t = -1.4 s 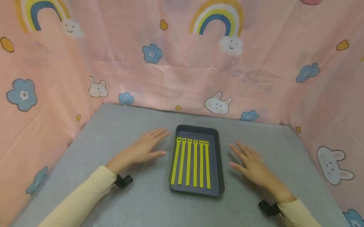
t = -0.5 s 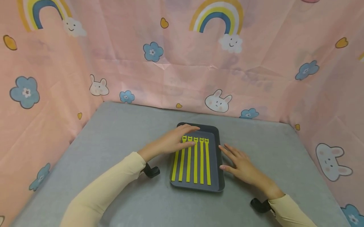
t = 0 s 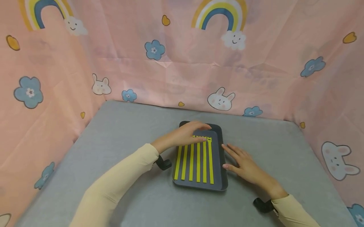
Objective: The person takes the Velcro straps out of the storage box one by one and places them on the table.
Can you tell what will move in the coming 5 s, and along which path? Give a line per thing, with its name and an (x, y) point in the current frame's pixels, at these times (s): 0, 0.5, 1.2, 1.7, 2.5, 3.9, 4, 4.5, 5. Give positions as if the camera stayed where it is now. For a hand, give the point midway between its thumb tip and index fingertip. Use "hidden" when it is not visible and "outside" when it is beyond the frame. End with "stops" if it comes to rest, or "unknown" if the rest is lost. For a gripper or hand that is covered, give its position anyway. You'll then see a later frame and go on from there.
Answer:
left hand: (213, 134) (218, 133) (217, 138) stops

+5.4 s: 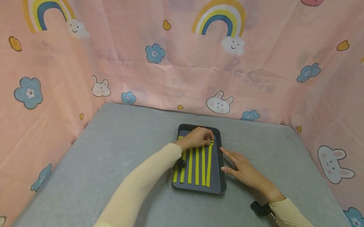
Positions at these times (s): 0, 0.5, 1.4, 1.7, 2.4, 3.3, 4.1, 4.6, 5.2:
yellow Velcro strap: (209, 163) (210, 162) (211, 158) (213, 158) (213, 151) (208, 143) (186, 136) (174, 137) (168, 143)
left hand: (217, 142) (219, 140) (220, 136) (221, 134) (224, 129) (217, 119) (194, 111) (181, 112) (175, 119)

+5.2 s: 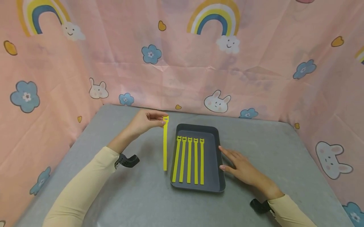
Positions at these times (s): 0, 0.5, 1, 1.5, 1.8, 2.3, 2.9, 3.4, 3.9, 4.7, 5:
yellow Velcro strap: hidden (163, 152) (161, 156) (164, 157) stops
left hand: (172, 119) (173, 128) (174, 131) (175, 133) (175, 134) (175, 135) (175, 136) (174, 137) (174, 132) (191, 121) (199, 124)

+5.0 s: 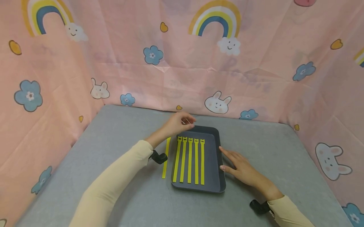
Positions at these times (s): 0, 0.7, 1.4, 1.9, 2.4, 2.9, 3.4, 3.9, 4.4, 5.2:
left hand: (200, 124) (212, 132) (211, 138) stops

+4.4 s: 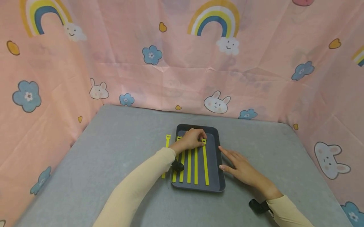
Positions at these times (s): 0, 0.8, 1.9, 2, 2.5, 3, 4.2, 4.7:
yellow Velcro strap: (205, 162) (205, 162) (205, 159) (205, 159) (204, 159) (207, 156) (209, 145) (195, 141)
left hand: (210, 141) (211, 141) (214, 137) (215, 136) (216, 135) (219, 132) (219, 122) (205, 116)

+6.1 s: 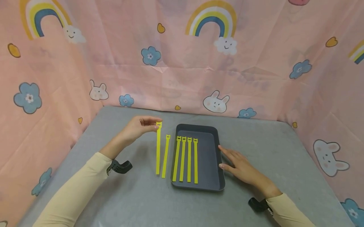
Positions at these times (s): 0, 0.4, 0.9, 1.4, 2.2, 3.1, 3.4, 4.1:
yellow Velcro strap: (158, 148) (156, 155) stops
left hand: (166, 125) (165, 130) (166, 132) (168, 133) stops

